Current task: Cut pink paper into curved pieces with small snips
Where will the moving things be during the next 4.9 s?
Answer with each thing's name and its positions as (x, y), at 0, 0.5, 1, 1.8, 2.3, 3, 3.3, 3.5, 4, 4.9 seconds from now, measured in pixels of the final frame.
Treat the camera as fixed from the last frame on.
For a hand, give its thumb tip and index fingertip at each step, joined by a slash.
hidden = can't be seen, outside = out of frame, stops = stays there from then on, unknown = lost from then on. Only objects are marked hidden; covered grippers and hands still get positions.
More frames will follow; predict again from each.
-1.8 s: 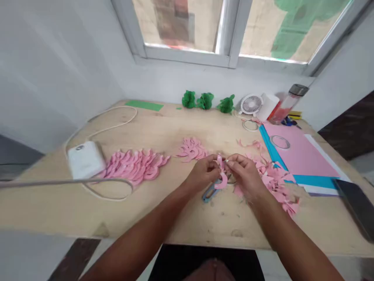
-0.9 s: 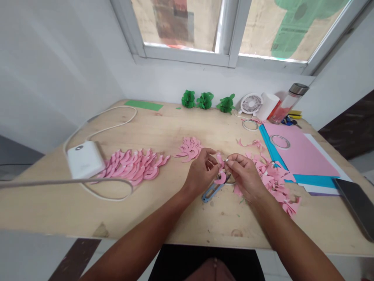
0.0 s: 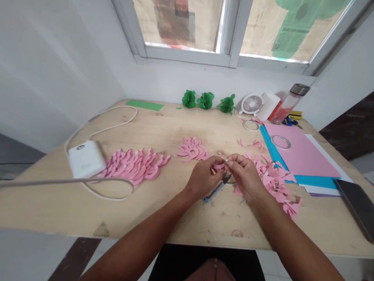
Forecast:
left hand: (223, 171)/(226, 166) (221, 171)/(226, 167) (222, 172)/(227, 168) (220, 171)/(227, 166) (220, 171)/(225, 164) (219, 170)/(223, 160) (217, 170)/(222, 158) (217, 170)/(222, 155) (217, 169)/(219, 150) (221, 168)/(223, 166)

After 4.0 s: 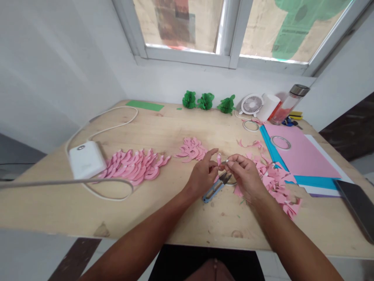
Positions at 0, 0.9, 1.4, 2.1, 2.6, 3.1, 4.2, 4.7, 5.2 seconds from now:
curved pink paper piece: (219, 164) (219, 167) (219, 168) (220, 168) (220, 169) (220, 169) (219, 181) stops
left hand: (217, 169)/(219, 151) (221, 169)/(223, 167) (223, 168)/(224, 170) (223, 169)/(225, 173) (222, 169)/(224, 173) (222, 170)/(224, 174) (221, 170)/(221, 175) stops
right hand: (227, 163)/(228, 165) (226, 163)/(226, 165) (226, 164)/(225, 165) (224, 163)/(225, 166) (224, 163)/(225, 166) (224, 163)/(225, 166) (222, 166)/(221, 169) stops

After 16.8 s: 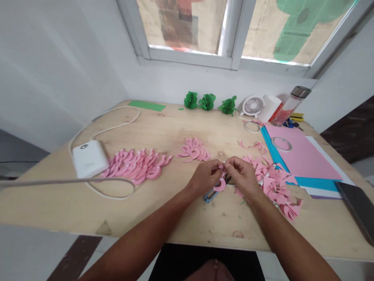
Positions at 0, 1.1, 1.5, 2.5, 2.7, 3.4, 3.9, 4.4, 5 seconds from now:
curved pink paper piece: (223, 180) (224, 181) (224, 180) (221, 176) (221, 175) (223, 168) (223, 166) (221, 161) (222, 161)
left hand: (222, 171)/(222, 175) (221, 171)/(221, 176) (221, 170)/(223, 174) (222, 164)/(224, 164) (222, 164)/(224, 164) (217, 160)/(216, 152) (220, 166)/(221, 163) (221, 167)/(224, 162) (220, 168)/(224, 164)

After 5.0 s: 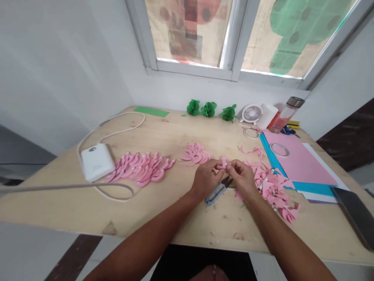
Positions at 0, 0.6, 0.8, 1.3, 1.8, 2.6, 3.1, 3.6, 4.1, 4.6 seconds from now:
left hand: (221, 171)/(225, 168) (221, 171)/(225, 168) (221, 171)/(225, 167) (223, 173)/(227, 169) (225, 173)/(230, 171) (227, 170)/(230, 170) (224, 167)/(229, 164) (222, 168)/(226, 162) (219, 165)/(218, 168) (220, 162)/(219, 169)
right hand: (227, 166)/(227, 169) (225, 168)/(226, 171) (224, 168)/(225, 171) (228, 164)/(228, 169) (230, 164)/(229, 168) (229, 165)/(227, 167) (228, 165)/(228, 168) (230, 164)/(229, 168) (230, 164)/(229, 168) (220, 171)/(221, 177)

